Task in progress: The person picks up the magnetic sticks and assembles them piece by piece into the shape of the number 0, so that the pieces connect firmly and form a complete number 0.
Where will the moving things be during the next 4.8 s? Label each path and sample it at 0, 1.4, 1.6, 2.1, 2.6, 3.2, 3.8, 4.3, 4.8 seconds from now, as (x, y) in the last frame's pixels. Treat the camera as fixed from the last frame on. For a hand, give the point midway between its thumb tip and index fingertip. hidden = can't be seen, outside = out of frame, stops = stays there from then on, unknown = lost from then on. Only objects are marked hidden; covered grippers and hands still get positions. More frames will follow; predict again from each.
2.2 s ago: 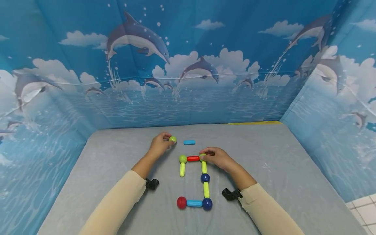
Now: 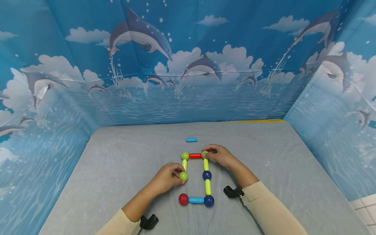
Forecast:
left hand: (191, 177) (190, 176) (190, 175) (184, 153) (189, 138) (194, 137) (197, 140) (195, 138) (189, 139)

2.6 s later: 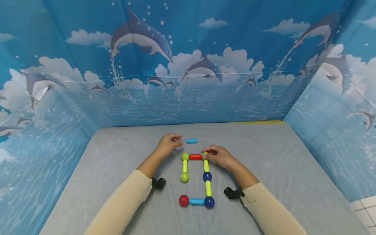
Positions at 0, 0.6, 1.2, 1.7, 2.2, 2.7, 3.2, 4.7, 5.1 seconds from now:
light blue magnetic stick: (192, 141) (192, 141) (192, 141) (191, 139) (185, 139) (177, 148) (177, 163) (184, 187) (184, 188)
left hand: (189, 139) (194, 138) (198, 141) (195, 140) (189, 140) (183, 149) (183, 163) (190, 188) (190, 190)

